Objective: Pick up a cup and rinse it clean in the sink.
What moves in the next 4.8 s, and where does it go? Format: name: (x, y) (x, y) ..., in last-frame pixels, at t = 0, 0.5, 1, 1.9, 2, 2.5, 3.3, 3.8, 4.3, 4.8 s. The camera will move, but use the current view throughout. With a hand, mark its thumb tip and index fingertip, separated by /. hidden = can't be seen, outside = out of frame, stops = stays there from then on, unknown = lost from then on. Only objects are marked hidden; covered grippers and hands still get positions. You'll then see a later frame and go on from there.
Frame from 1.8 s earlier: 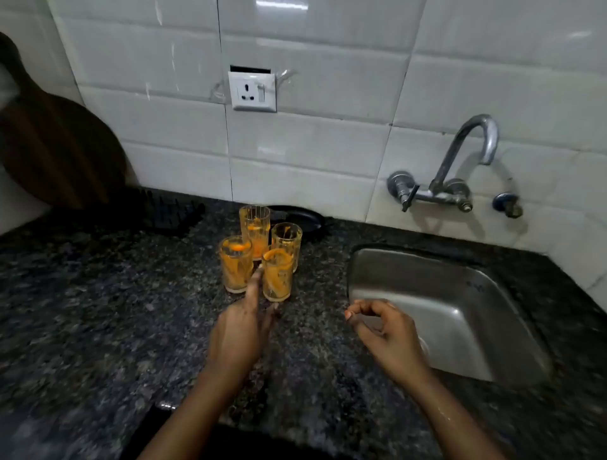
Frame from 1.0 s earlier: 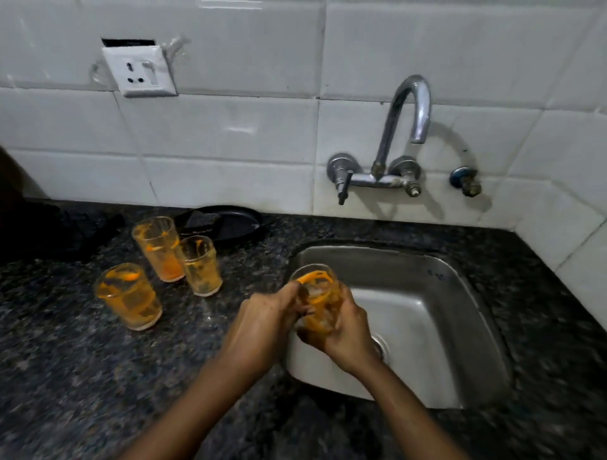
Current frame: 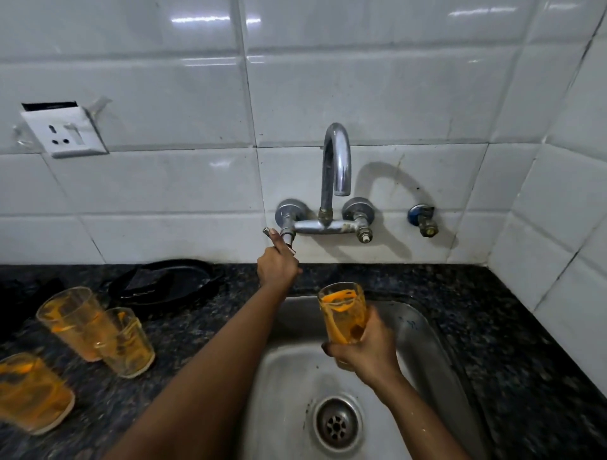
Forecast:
clear drinking glass: (343, 315) (340, 338) (346, 327) (354, 327) (348, 331) (343, 301) (352, 289) (350, 285) (351, 281) (343, 289)
left hand: (270, 225)/(297, 261) (317, 324)/(326, 316) (333, 342)/(358, 326) (351, 289)/(348, 310) (359, 289)/(353, 308) (357, 255)/(350, 285) (342, 288)/(354, 284) (343, 311)/(365, 276) (350, 291)/(364, 293) (336, 244)/(335, 265)
right hand: (325, 348)/(349, 315) (321, 376)/(346, 338) (354, 344)/(346, 301) (343, 362)/(353, 336) (354, 362)/(359, 319) (336, 324)/(347, 295) (365, 302)/(361, 264) (361, 287)/(356, 254) (346, 310)/(358, 271) (325, 329)/(344, 260)

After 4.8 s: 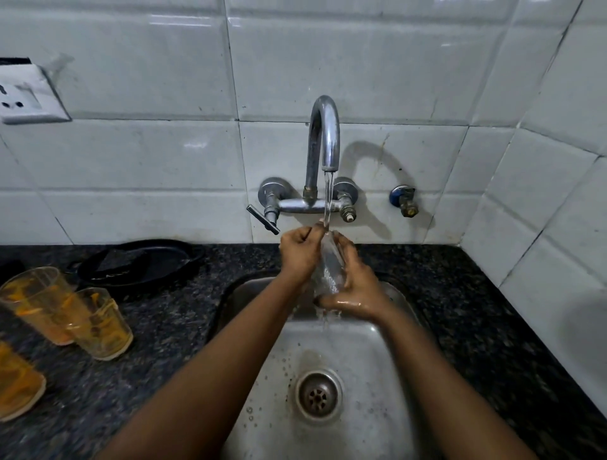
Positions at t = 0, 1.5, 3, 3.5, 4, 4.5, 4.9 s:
clear drinking glass: (328, 267) (331, 253) (333, 266) (327, 260) (334, 258) stops
left hand: (322, 222)/(322, 243) (337, 207)/(333, 241) (340, 220)/(338, 240) (333, 216)/(328, 229) (339, 211)/(333, 233) (335, 214)/(333, 228) (335, 209)/(333, 225)
right hand: (311, 305)/(330, 238) (318, 287)/(323, 265) (327, 294)/(346, 236) (318, 292)/(340, 246) (315, 291)/(331, 265) (322, 284)/(328, 270) (316, 287)/(334, 253)

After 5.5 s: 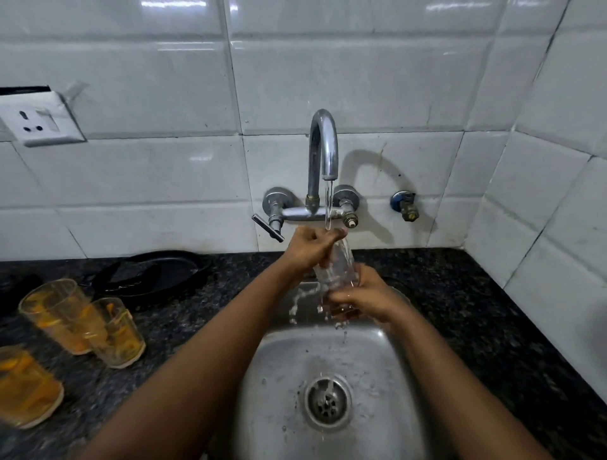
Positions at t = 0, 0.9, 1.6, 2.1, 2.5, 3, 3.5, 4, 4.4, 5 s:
clear drinking glass: (336, 267) (340, 254) (337, 260) (337, 257) (336, 255) (332, 250) (349, 243) (333, 259) (334, 268) (330, 284)
left hand: (344, 230)/(335, 250) (345, 246)/(345, 250) (329, 231)/(341, 246) (322, 219)/(325, 242) (335, 212)/(335, 229) (330, 297)/(352, 274) (327, 234)/(342, 235) (314, 213)/(314, 234) (341, 222)/(327, 246) (328, 258)/(345, 275)
right hand: (323, 300)/(329, 276) (337, 289)/(342, 253) (355, 262)/(351, 226) (327, 286)/(327, 249) (320, 280)/(334, 247) (333, 271)/(338, 230) (340, 269)/(358, 236) (321, 295)/(323, 262) (313, 297)/(324, 268) (318, 252)/(336, 272)

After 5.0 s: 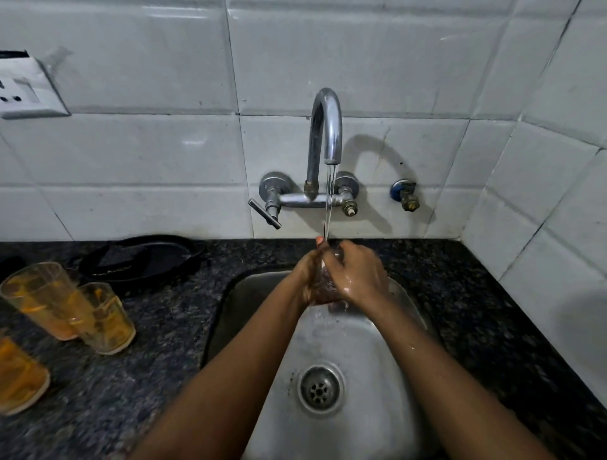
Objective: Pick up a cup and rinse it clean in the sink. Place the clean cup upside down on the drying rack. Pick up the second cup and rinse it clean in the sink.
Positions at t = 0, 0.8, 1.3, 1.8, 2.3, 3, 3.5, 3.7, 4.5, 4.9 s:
clear drinking glass: (328, 273) (318, 269) (321, 244) (297, 257) (216, 262) outside outside outside outside outside
clear drinking glass: (17, 376) (17, 376) (17, 376) (17, 376) (17, 376) (17, 376) (17, 376) (17, 376) (19, 366) (179, 354)
metal tap lever handle: (264, 213) (264, 213) (264, 212) (270, 202) (260, 209) stops
left hand: (326, 246)/(344, 264) (291, 218)/(306, 238) (269, 204)/(256, 213) (275, 209)/(266, 191) (104, 301)/(101, 318) outside outside outside outside (145, 386)/(142, 336)
right hand: (317, 240)/(334, 261) (302, 291)/(303, 278) (314, 269)/(324, 230) (307, 270)/(313, 238) (175, 274)/(206, 224) outside outside outside (5, 314)/(2, 304) (115, 445)/(146, 378)

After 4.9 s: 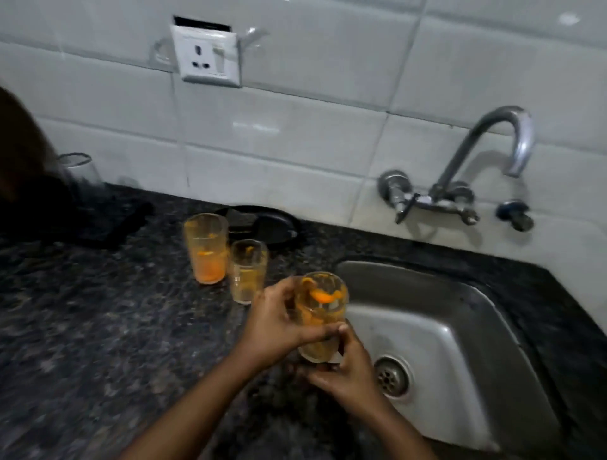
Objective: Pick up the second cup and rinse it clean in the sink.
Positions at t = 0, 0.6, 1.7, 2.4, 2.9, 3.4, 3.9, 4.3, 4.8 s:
clear drinking glass: (321, 316) (441, 282) (420, 285) (428, 293) (429, 268) (440, 247) (440, 262) (446, 266) (431, 245)
left hand: (344, 333)/(323, 293) (427, 193)/(394, 220) (427, 286)/(428, 265) (438, 251)/(445, 268) (457, 230)/(451, 248) (496, 265)/(487, 268) (474, 272)/(471, 257) (436, 256)/(454, 273) (436, 255)/(453, 250)
right hand: (295, 378)/(310, 329) (441, 297)/(453, 279) (439, 298)/(439, 260) (441, 316)/(449, 261) (446, 297)/(460, 248) (452, 257)/(458, 242) (457, 266)/(457, 236) (470, 268)/(465, 238) (459, 259)/(455, 224)

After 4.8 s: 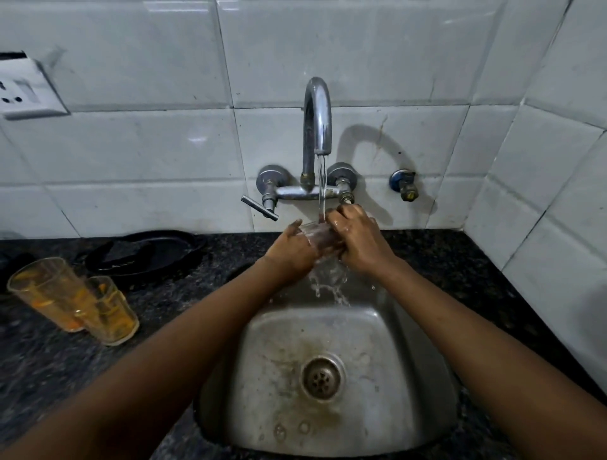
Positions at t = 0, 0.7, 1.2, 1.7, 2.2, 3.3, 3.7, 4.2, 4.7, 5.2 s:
clear drinking glass: (322, 237) (326, 249) (325, 259) (328, 252) (327, 251) (337, 247) (336, 240) (332, 233) stops
left hand: (314, 249)/(335, 239) (328, 192)/(322, 225) (332, 213)/(329, 231) (341, 213)/(331, 224) (339, 207)/(326, 222) (312, 229)/(325, 244) (331, 249)/(338, 230) (350, 250)/(357, 249) (331, 188)/(328, 211) (331, 187)/(326, 206)
right hand: (336, 248)/(324, 213) (313, 276)/(338, 215) (312, 290)/(333, 227) (311, 283)/(338, 228) (308, 284)/(332, 240) (356, 257)/(346, 222) (351, 245)/(341, 212) (333, 252)/(341, 209) (319, 262)/(337, 224) (317, 260)/(327, 238)

